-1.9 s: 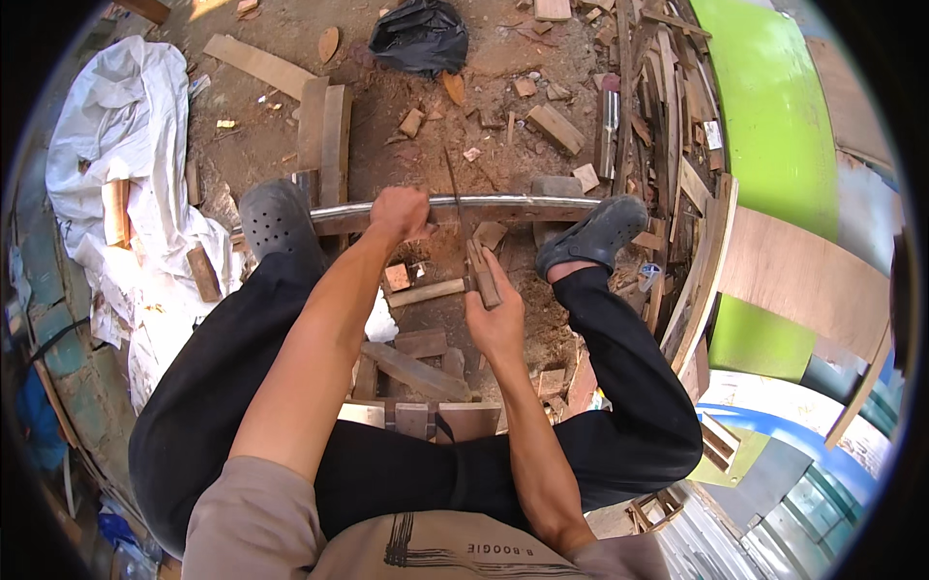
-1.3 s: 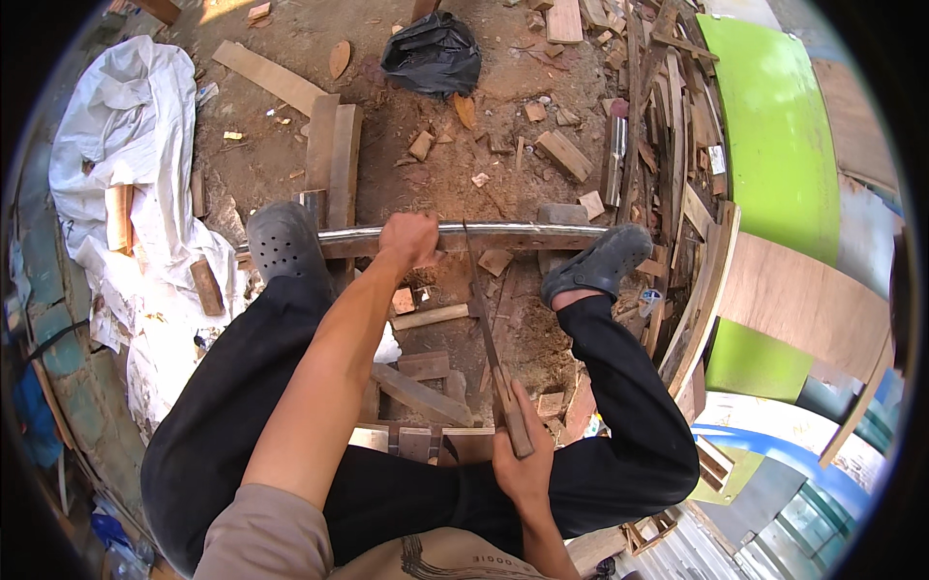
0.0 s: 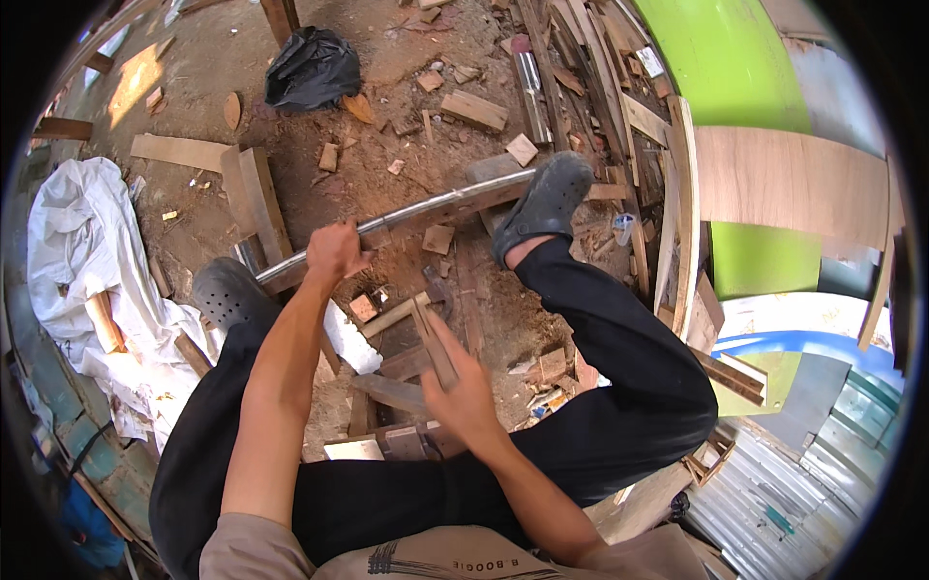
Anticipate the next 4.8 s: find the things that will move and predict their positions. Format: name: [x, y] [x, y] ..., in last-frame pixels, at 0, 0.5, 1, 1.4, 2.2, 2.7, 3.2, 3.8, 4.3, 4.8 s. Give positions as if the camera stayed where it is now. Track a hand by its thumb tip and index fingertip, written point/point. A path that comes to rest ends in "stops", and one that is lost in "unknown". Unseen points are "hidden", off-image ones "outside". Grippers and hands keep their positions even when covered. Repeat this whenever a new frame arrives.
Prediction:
hand saw with wooden handle: [411, 290] [394, 250] [407, 295] [397, 262] [402, 245] [410, 300] [507, 358] [504, 324] [479, 321] [480, 316]
left hand: [365, 255]/[345, 231] [374, 250]/[353, 227] [369, 253]/[347, 231] [371, 251]/[350, 227] [383, 253]/[361, 227] [367, 248]/[346, 229] [387, 251]/[369, 200] [404, 223]/[408, 234] [399, 225]/[406, 228] [396, 222]/[368, 196]
right hand: [432, 370]/[434, 313] [414, 311]/[420, 260] [429, 368]/[431, 312] [416, 324]/[418, 271] [420, 302]/[422, 256] [433, 367]/[433, 313] [536, 436]/[548, 387] [517, 413]/[531, 365] [501, 408]/[514, 359] [502, 401]/[515, 354]

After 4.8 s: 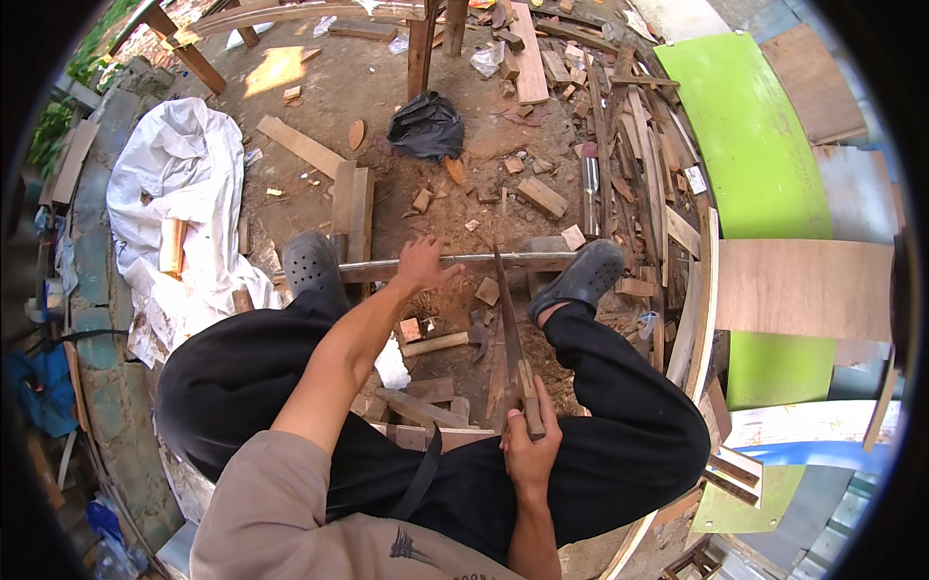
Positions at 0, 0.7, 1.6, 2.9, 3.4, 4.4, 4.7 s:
hand saw with wooden handle: [512, 336] [513, 340] [510, 342] [468, 333] [463, 322] [466, 327] [464, 316]
left hand: [462, 266]/[444, 241] [458, 286]/[443, 255] [440, 286]/[430, 252] [450, 260]/[431, 268] [442, 259]/[423, 268] stops
right hand: [513, 412]/[533, 377] [513, 412]/[533, 380] [510, 410]/[531, 379] [462, 395]/[482, 362] [456, 381]/[473, 346] [465, 377]/[482, 342] [462, 373]/[477, 342]

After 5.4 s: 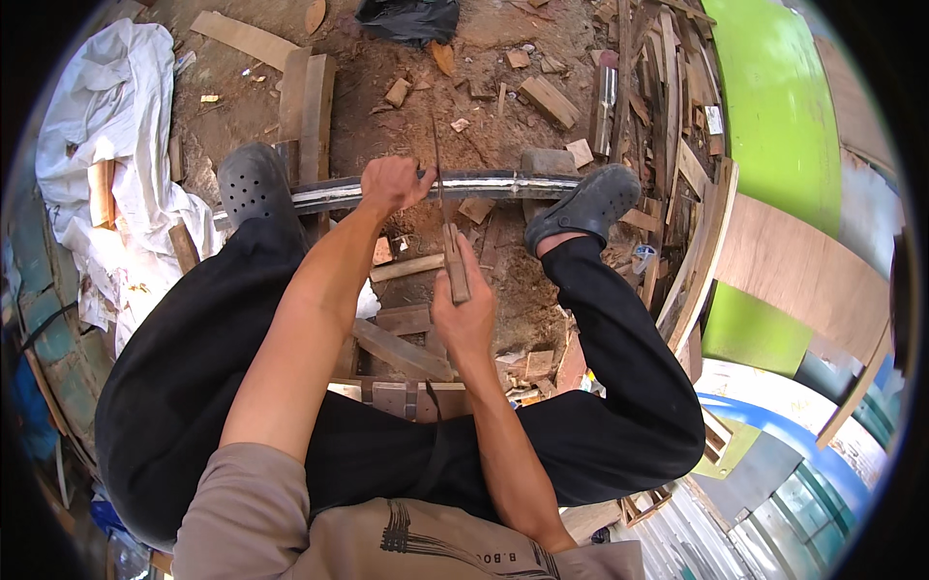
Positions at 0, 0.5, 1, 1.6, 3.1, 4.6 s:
hand saw with wooden handle: [444, 215] [457, 268] [457, 282] [447, 215] [445, 190] [461, 307]
left hand: [435, 168]/[406, 182] [432, 168]/[403, 183] [432, 167]/[404, 181] [423, 161]/[404, 181] [426, 160]/[406, 176] [409, 210]/[384, 166]
right hand: [443, 278]/[461, 238] [458, 338]/[477, 293] [453, 341]/[474, 295] [445, 279]/[460, 239] [443, 254]/[455, 214] [461, 375]/[478, 320]

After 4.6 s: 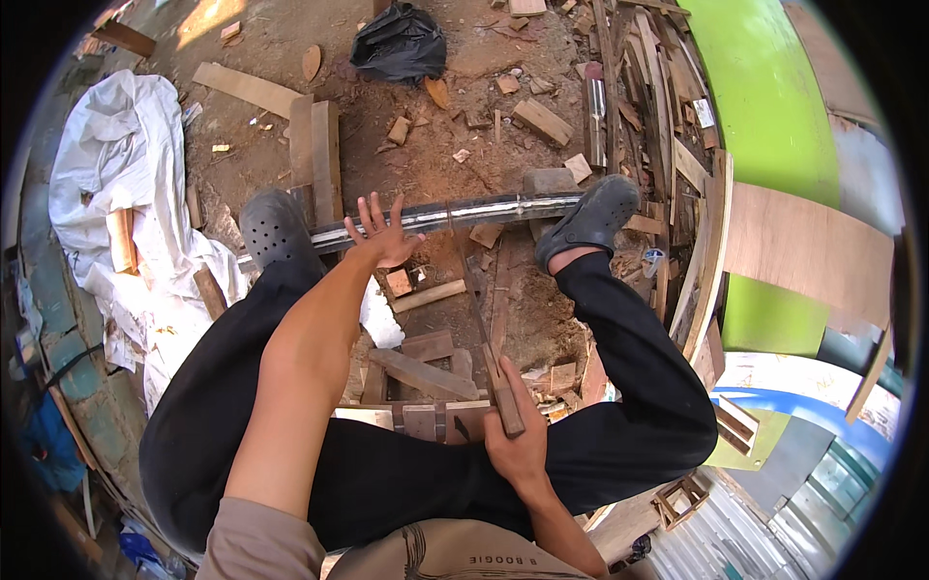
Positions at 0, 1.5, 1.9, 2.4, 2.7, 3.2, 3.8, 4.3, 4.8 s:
hand saw with wooden handle: [480, 322] [462, 222] [462, 231] [465, 263] [464, 230] [468, 256] [465, 284] [469, 233] [465, 226]
right hand: [485, 385]/[498, 332] [471, 287]/[479, 241] [471, 298]/[481, 251] [475, 333]/[482, 284] [471, 296]/[481, 248] [477, 324]/[487, 276] [484, 352]/[491, 301] [482, 307]/[488, 261] [479, 297]/[488, 253]

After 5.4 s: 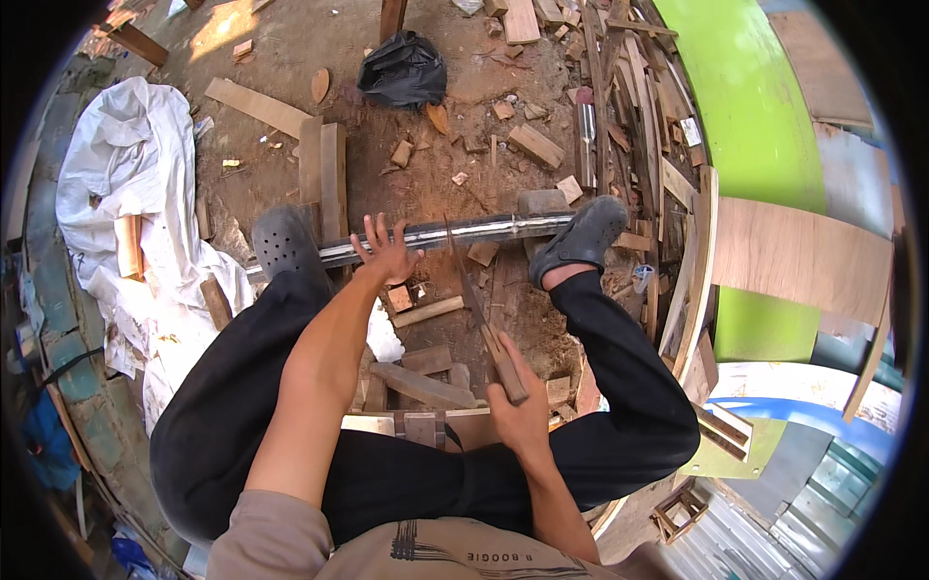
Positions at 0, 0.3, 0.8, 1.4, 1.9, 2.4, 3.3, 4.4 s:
hand saw with wooden handle: [475, 307] [470, 303] [475, 313] [466, 246] [461, 247] [551, 374] [506, 346] [487, 322]
left hand: [422, 255]/[399, 225] [420, 255]/[395, 224] [416, 253]/[393, 224] [426, 252]/[403, 222] [431, 253]/[407, 222] [430, 236]/[400, 204] [428, 313]/[447, 289] [402, 247]/[409, 214]
right hand: [486, 371]/[493, 323] [479, 358]/[485, 312] [481, 374]/[493, 327] [467, 318]/[477, 278] [465, 308]/[477, 267] [559, 444]/[576, 403] [503, 405]/[531, 356] [496, 399]/[515, 360]

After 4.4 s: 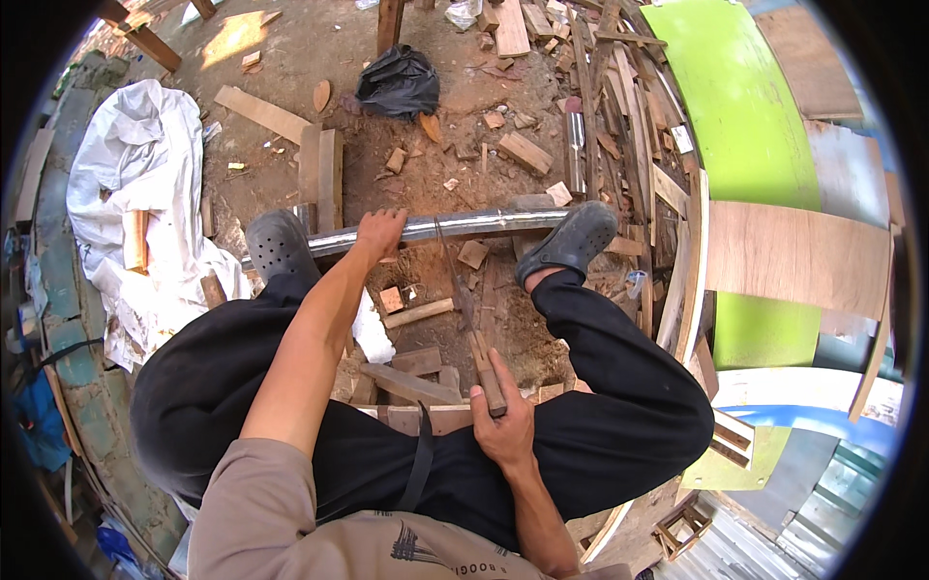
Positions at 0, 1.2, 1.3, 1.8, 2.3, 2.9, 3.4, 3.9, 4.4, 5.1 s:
hand saw with wooden handle: [466, 312] [448, 302] [461, 294] [464, 290] [456, 318] [455, 285] [449, 261] [460, 303] [452, 266] [460, 303]
left hand: [392, 251]/[399, 218] [407, 255]/[401, 221] stops
right hand: [475, 389]/[494, 350] [446, 369]/[465, 316] [466, 364]/[486, 311] [470, 364]/[490, 313] [460, 390]/[475, 342] [462, 359]/[471, 309] [451, 328]/[463, 283] [467, 360]/[475, 311] [461, 339]/[471, 293] [470, 379]/[481, 329]

